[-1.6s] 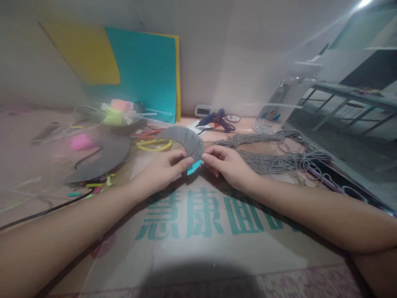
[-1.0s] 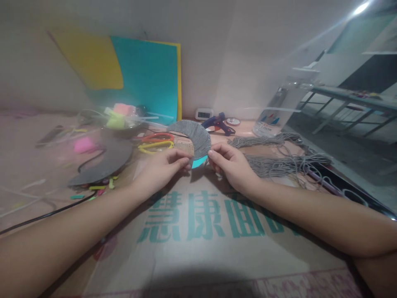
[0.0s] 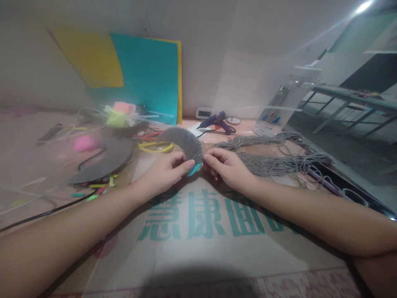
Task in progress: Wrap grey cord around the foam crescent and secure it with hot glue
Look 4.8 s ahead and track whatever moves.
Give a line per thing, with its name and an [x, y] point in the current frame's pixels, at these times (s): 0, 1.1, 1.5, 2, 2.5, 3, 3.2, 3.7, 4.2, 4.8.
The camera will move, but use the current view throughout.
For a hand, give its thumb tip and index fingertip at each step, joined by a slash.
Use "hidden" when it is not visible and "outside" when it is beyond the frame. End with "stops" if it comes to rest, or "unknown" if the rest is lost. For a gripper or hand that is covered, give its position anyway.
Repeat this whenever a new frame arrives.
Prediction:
cord-wrapped foam crescent: [189, 142] [181, 153] [180, 148] [180, 142] [180, 141] [181, 142] [182, 142] [185, 146] [184, 144] [183, 143]
grey cord: [275, 158] [267, 158] [274, 159] [247, 159] stops
left hand: [197, 162]/[186, 172] [188, 161]/[195, 161] [195, 167]/[199, 159] [190, 151]/[185, 162] [190, 152]/[186, 160] [190, 152]/[188, 159] [191, 153]/[189, 159] [184, 144]/[187, 161] [187, 150]/[186, 163] [191, 153]/[187, 163]
right hand: [202, 156]/[205, 166] [198, 164]/[196, 170] [205, 151]/[210, 159] [222, 128]/[227, 134] [236, 129]/[239, 131] [243, 132]/[240, 130] [245, 130]/[240, 129] [243, 128]/[238, 128] [245, 131]/[238, 129] [239, 130]/[235, 126]

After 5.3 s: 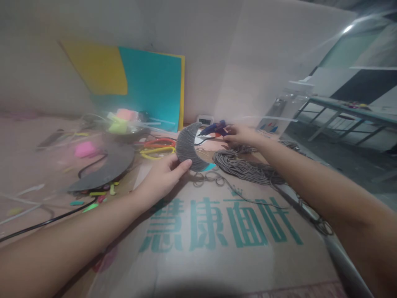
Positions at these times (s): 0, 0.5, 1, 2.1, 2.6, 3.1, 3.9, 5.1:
cord-wrapped foam crescent: [186, 150] [181, 148] [178, 147] stops
blue hot glue gun: [216, 128] [223, 125] [239, 152] [231, 174] [231, 173] [231, 173] [234, 170] [236, 164]
left hand: [192, 160]/[191, 165] [191, 159]/[185, 167] [186, 156]/[183, 164] stops
right hand: [223, 138]/[223, 132] [224, 136]/[225, 133] [227, 160]/[226, 161] [221, 180]/[231, 179] [221, 180]/[232, 179] [220, 180]/[232, 179] [222, 177]/[229, 175] [225, 168]/[223, 164]

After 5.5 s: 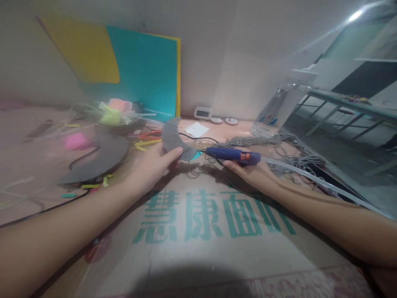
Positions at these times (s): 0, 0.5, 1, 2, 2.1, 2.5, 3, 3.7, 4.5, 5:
cord-wrapped foam crescent: [171, 140] [173, 140] [174, 141] [161, 142] [162, 142] [164, 145] [169, 147] [174, 151] [176, 145] [185, 149]
blue hot glue gun: [234, 155] [250, 127] [225, 115] [218, 122] stops
grey cord: [274, 154] [274, 154] [274, 154] [273, 156] [270, 155] [270, 155] [282, 155] [283, 155] [270, 157] [268, 158]
left hand: [182, 149]/[176, 157] [184, 149]/[176, 159] [185, 149]/[178, 157] [181, 148]/[173, 165] unknown
right hand: [221, 160]/[220, 153] [241, 131]/[236, 152] [222, 124]/[224, 124] [195, 159]/[189, 155] [189, 161]/[184, 162] [198, 157]/[197, 161] [209, 142]/[205, 145] [206, 148]/[204, 150] [201, 150]/[195, 151] [195, 167]/[201, 172]

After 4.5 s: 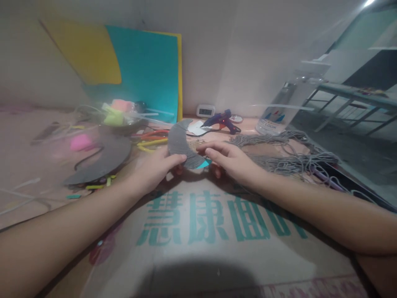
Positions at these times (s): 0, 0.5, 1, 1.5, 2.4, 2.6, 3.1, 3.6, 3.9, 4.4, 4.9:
cord-wrapped foam crescent: [179, 145] [188, 149] [192, 147] [194, 145] [190, 141] [191, 142] stops
left hand: [185, 156]/[183, 158] [194, 161]/[189, 162] [193, 167]/[190, 132] [194, 173]/[200, 152] [190, 165]/[194, 148] [190, 166]/[195, 150] [191, 168]/[197, 153] [192, 166]/[196, 152] [194, 166]/[197, 154] stops
right hand: [205, 150]/[198, 151] [198, 168]/[205, 172] [201, 160]/[205, 169] [202, 160]/[212, 171] [201, 160]/[200, 162] [199, 165]/[201, 165] [199, 169]/[204, 170] [198, 168]/[204, 167] [199, 167]/[204, 169] stops

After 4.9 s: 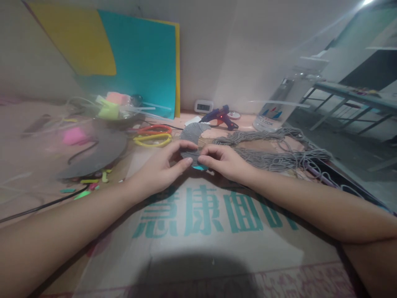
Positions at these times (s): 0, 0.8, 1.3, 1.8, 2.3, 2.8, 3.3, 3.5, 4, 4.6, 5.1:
left hand: [192, 159]/[195, 149] [193, 159]/[196, 149] [192, 159]/[196, 150] [191, 158]/[195, 149] [191, 158]/[196, 149] [187, 153]/[194, 147] [187, 150]/[187, 139] [190, 156]/[192, 151] [188, 156]/[188, 158] [183, 145]/[178, 158] [185, 146]/[183, 157]
right hand: [197, 159]/[202, 164] [196, 160]/[202, 163] [196, 159]/[203, 164] [196, 160]/[201, 164] [198, 157]/[204, 164] [200, 150]/[206, 164] [201, 149]/[205, 156] [200, 151]/[205, 159] [198, 157]/[201, 162] [200, 149]/[205, 156] [199, 152]/[204, 158]

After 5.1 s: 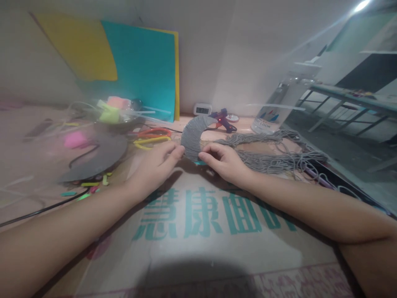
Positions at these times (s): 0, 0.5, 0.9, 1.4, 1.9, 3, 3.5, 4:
left hand: [185, 149]/[182, 160] [189, 155]/[182, 167] [191, 158]/[183, 165] [187, 154]/[184, 145] [190, 161]/[193, 155] [184, 154]/[186, 149] [189, 159]/[189, 151] [187, 155]/[185, 144]

